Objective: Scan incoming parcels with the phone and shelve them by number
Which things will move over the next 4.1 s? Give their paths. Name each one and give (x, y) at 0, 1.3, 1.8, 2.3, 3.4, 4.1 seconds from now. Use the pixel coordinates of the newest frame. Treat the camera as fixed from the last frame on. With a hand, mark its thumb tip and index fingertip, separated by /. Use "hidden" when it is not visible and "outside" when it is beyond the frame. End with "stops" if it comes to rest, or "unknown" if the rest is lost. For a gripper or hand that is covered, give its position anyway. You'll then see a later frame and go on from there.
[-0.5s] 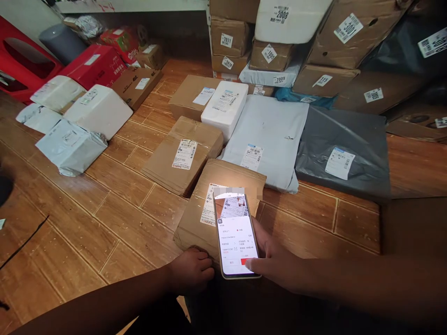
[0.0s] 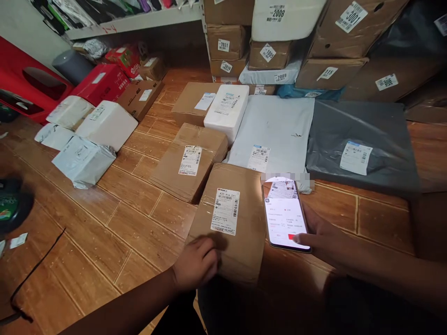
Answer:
smartphone with lit screen: (286, 214) (279, 215) (249, 212) (180, 214) (179, 177) (183, 180)
left hand: (215, 256)/(217, 258) (211, 249)/(216, 246) (210, 251)/(215, 250) (218, 253)/(217, 251) (217, 248)/(217, 247) (218, 247)/(217, 249)
right hand: (288, 234)/(279, 197) (283, 234)/(271, 201) (254, 222)/(244, 200) (180, 210)/(180, 204) (183, 166)/(184, 167) (181, 199)/(186, 170)

